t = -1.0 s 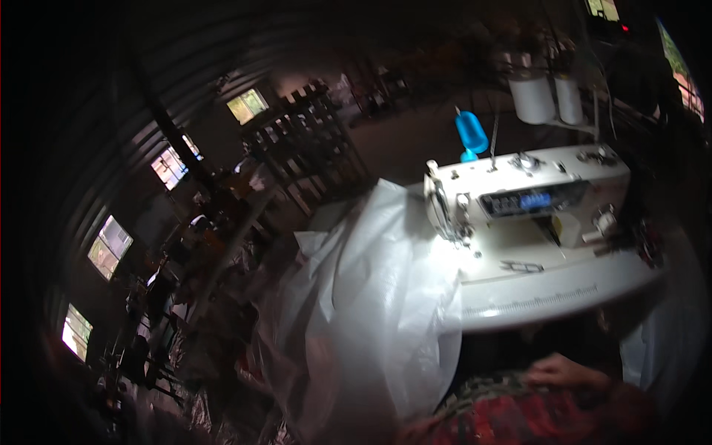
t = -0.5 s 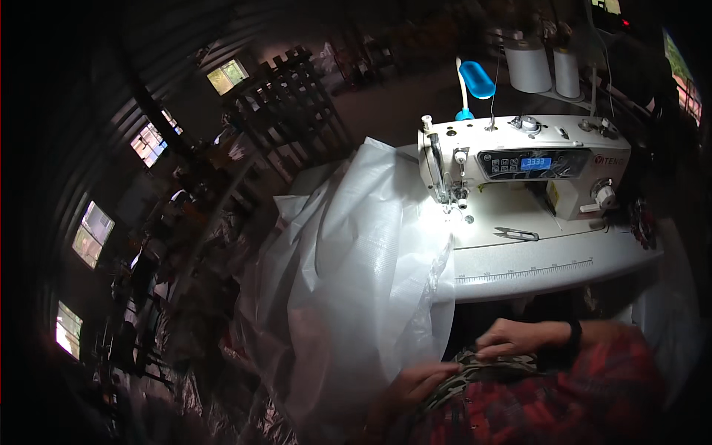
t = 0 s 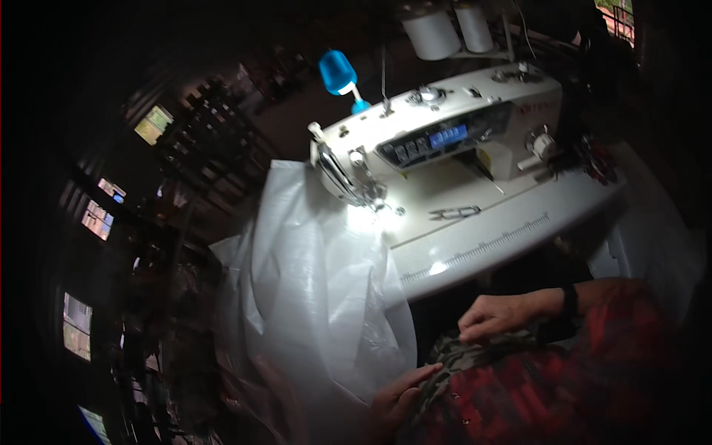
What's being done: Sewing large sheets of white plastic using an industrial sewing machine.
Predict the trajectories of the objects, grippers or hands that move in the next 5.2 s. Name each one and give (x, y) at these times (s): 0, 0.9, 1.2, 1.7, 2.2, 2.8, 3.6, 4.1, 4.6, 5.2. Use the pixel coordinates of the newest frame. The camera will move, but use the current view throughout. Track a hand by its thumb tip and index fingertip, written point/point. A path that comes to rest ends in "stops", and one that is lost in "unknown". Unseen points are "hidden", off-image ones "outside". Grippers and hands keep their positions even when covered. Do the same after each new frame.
black strap with small device: (568, 306) (623, 398) (611, 389) (579, 366) (521, 325) (478, 319) (469, 334) (471, 337) (470, 335) (440, 320)
left hand: (409, 395)/(422, 383) (403, 409)/(416, 403) (400, 418)/(409, 410) (406, 413)/(411, 404) (449, 366)/(458, 352) (488, 328)/(466, 315) (464, 339)/(458, 331) (470, 343)/(461, 339) (468, 339)/(459, 335) (439, 327)/(427, 328)
right hand: (472, 337)/(485, 341) (565, 398)/(567, 397) (573, 408)/(575, 406) (575, 396)/(578, 394) (436, 293)/(432, 308) (388, 253)/(378, 266) (400, 289)/(389, 301) (412, 314)/(413, 323) (429, 328)/(433, 324) (410, 299)/(409, 297)

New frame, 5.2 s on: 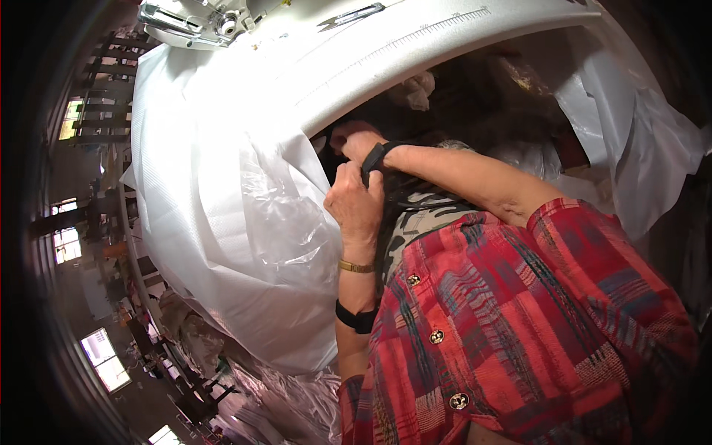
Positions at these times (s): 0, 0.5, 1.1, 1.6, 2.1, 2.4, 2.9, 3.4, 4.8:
black strap with small device: (374, 161) (385, 169) (378, 165) (397, 151) (390, 173) (367, 184) (365, 193) (365, 188) hidden
left hand: (374, 171)/(360, 176) (380, 173)/(370, 162) (367, 164)/(365, 154) (381, 163)/(374, 155) (370, 165)/(369, 156) (361, 170)/(356, 162) (370, 181)/(360, 170) (365, 190)/(353, 183) (354, 193)/(363, 187)
right hand: (335, 144)/(336, 144) (361, 155)/(353, 157) (366, 175)/(353, 175) (393, 177)/(392, 174) (401, 186)/(390, 186) (382, 193)/(367, 186) (371, 185)/(359, 178) (372, 193)/(358, 182) (524, 212)/(522, 218)

